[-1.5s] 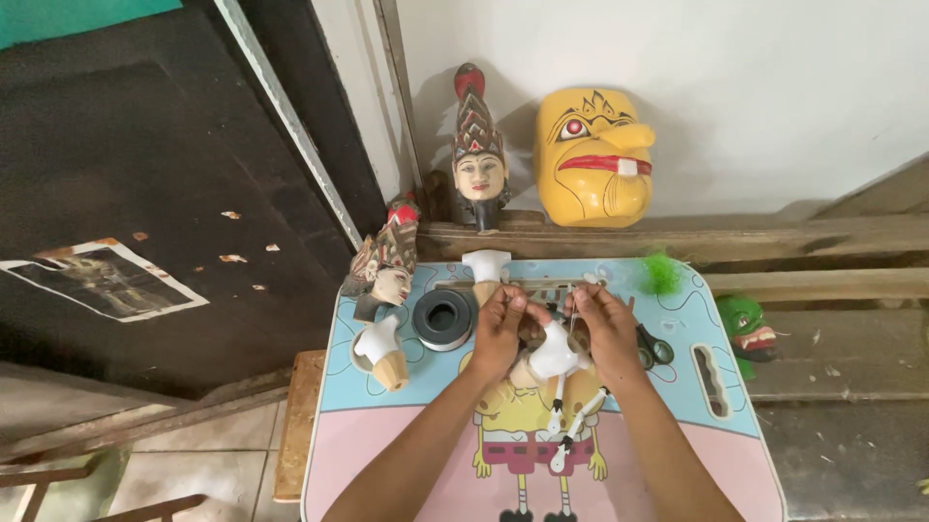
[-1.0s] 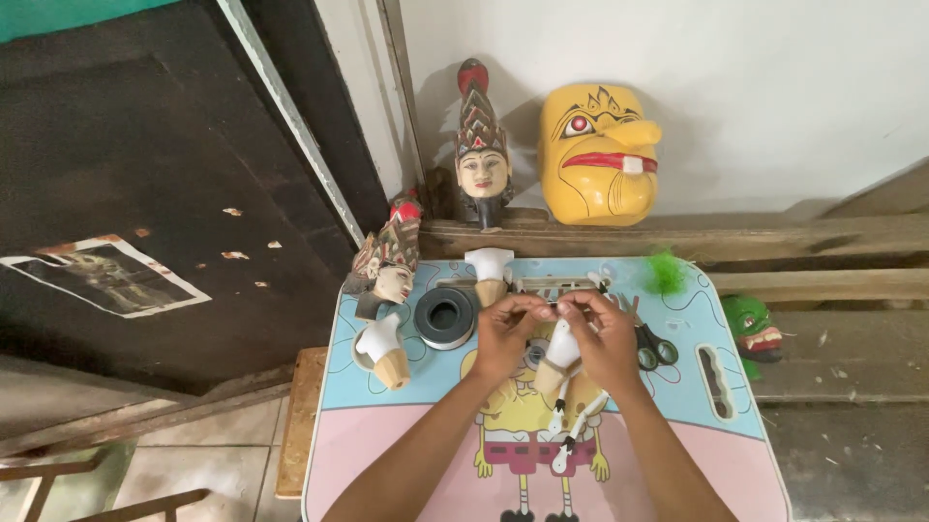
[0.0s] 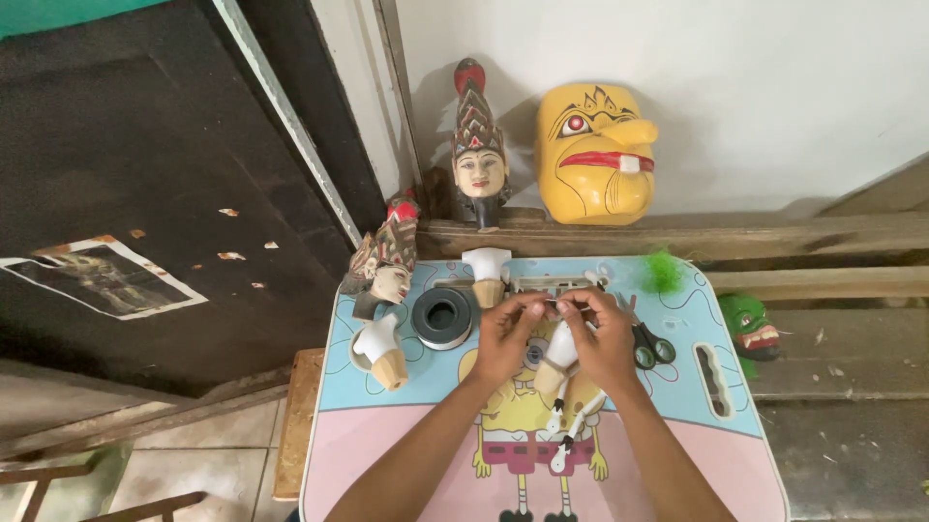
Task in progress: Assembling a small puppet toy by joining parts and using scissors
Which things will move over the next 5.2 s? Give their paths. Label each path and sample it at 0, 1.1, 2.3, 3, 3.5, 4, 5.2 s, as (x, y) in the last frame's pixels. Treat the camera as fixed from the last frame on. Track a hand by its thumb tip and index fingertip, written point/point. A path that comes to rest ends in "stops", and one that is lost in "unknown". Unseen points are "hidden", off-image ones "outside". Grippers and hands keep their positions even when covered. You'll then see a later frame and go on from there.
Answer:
left hand: (544, 303)/(554, 295) (577, 348)/(565, 320) (562, 315)/(560, 313) (566, 323)/(561, 306) (560, 312)/(560, 303) (553, 310)/(555, 307) (552, 309)/(552, 307)

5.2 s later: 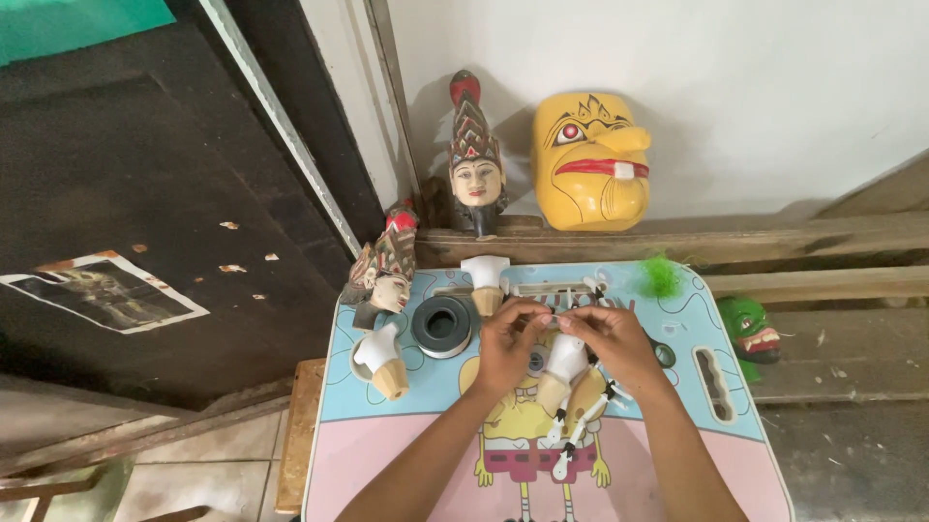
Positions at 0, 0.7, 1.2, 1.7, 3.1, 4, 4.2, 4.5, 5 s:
left hand: (549, 314)/(549, 313) (543, 313)/(546, 314) (540, 312)/(544, 316) (534, 311)/(538, 316) (536, 312)/(537, 314) (536, 312)/(543, 314) (534, 310)/(541, 313) (533, 308)/(539, 311) (527, 305)/(531, 310)

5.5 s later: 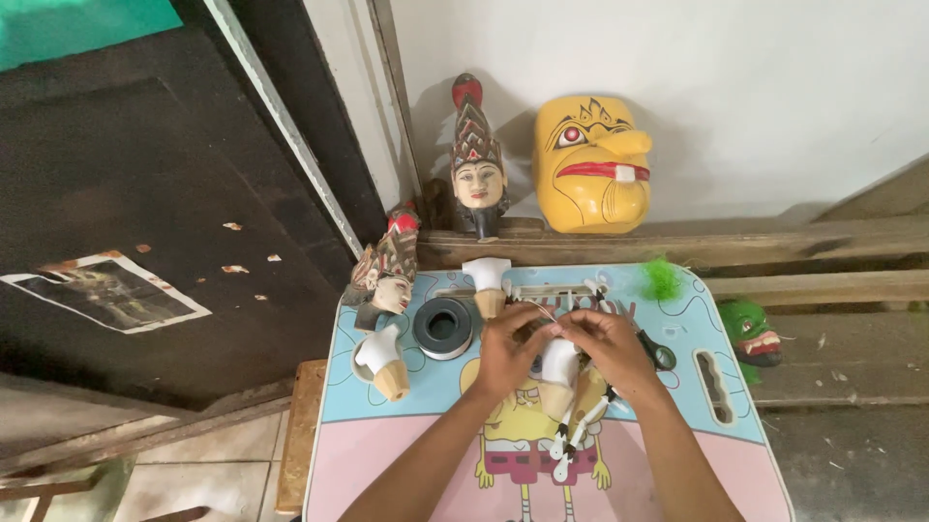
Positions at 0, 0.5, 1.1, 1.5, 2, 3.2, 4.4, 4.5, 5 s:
left hand: (560, 327)/(556, 313) (550, 317)/(553, 318) (552, 317)/(555, 319) (551, 318)/(555, 315) (551, 317)/(555, 313) (558, 325)/(561, 315) (548, 321)/(552, 319) (546, 319)/(549, 319) (540, 318)/(544, 323)
right hand: (558, 330)/(551, 327) (559, 331)/(551, 330) (563, 342)/(554, 335) (566, 337)/(557, 336) (566, 338)/(566, 344) (556, 331)/(548, 330) (566, 328)/(559, 324) (565, 326)/(556, 324) (556, 328)/(550, 324)

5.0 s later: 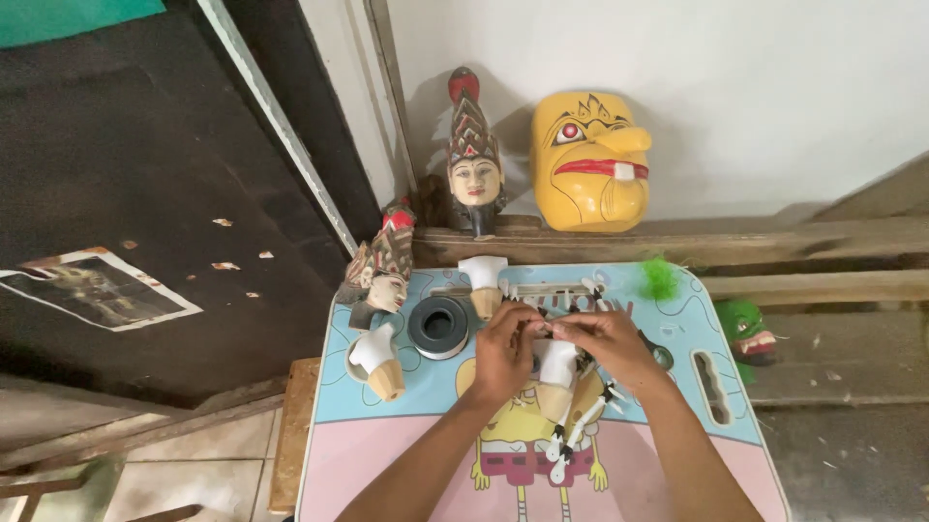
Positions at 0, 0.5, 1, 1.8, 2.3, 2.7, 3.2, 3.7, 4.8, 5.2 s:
white jointed puppet arm: (560, 428) (561, 423) (561, 423) (560, 427) (559, 425) (559, 429) (560, 430) (560, 429) (578, 418) (578, 418)
left hand: (537, 317)/(541, 323) (541, 318)/(544, 318) (538, 318)/(540, 319) (553, 326)/(551, 325) (547, 321)/(550, 324) (533, 312)/(539, 315) (538, 316)/(541, 321) (537, 317)/(540, 321) (522, 319)/(525, 317) (506, 320)/(516, 319)
right hand: (553, 328)/(547, 324) (557, 328)/(551, 320) (557, 328)/(549, 319) (558, 326)/(556, 316) (555, 328)/(551, 314) (562, 329)/(555, 320) (547, 335)/(548, 307) (560, 329)/(553, 309) (595, 352)/(589, 344) (574, 355)/(568, 352)

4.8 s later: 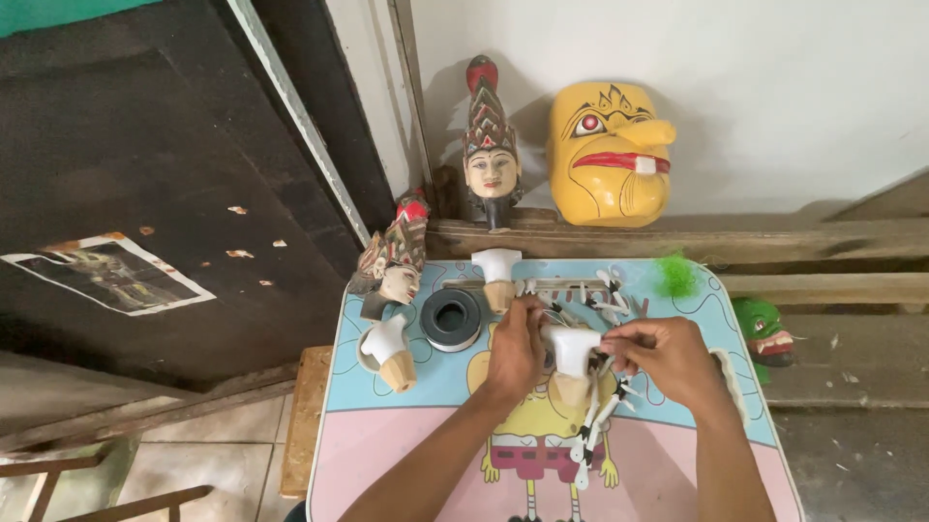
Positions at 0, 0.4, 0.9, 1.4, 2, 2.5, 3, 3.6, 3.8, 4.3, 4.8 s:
left hand: (535, 314)/(539, 312) (520, 314)/(530, 314) (517, 310)/(526, 312) (518, 308)/(528, 312) (528, 309)/(535, 311) (544, 312)/(546, 313) (552, 316)/(553, 316) (561, 322)/(563, 321) (560, 320)/(563, 319) (554, 320)/(554, 317) (551, 317)/(552, 315)
right hand: (610, 349)/(604, 341) (589, 352)/(582, 349) (593, 351)/(589, 354) (596, 345)/(591, 348) (605, 338)/(599, 344) (612, 332)/(612, 338) (619, 324)/(616, 312) (577, 331)/(568, 325) (580, 327)/(573, 324) (571, 334)/(564, 329) (572, 333)/(566, 327)

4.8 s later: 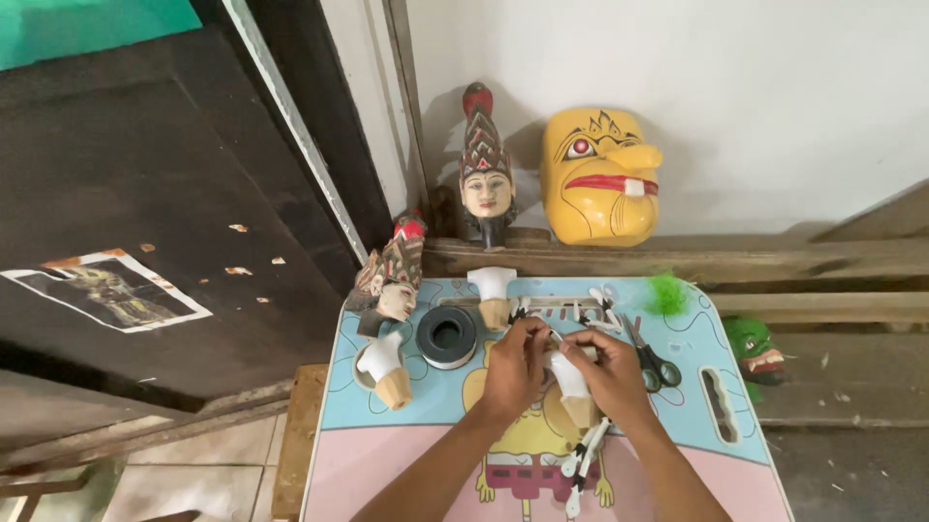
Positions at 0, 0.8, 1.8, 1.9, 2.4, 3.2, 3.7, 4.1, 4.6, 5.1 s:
white and wood puppet torso: (572, 386) (569, 384) (572, 380) (573, 381) (574, 383) (575, 379) (574, 386) (573, 392) (567, 391) (554, 393)
left hand: (544, 334)/(546, 331) (537, 331)/(544, 335) (553, 341)/(557, 339) (558, 342)/(560, 342) (556, 334)/(560, 341) (561, 344)/(562, 328) (554, 345)/(562, 344) (540, 336)/(543, 335) (531, 333)/(534, 334) (522, 335)/(526, 337)

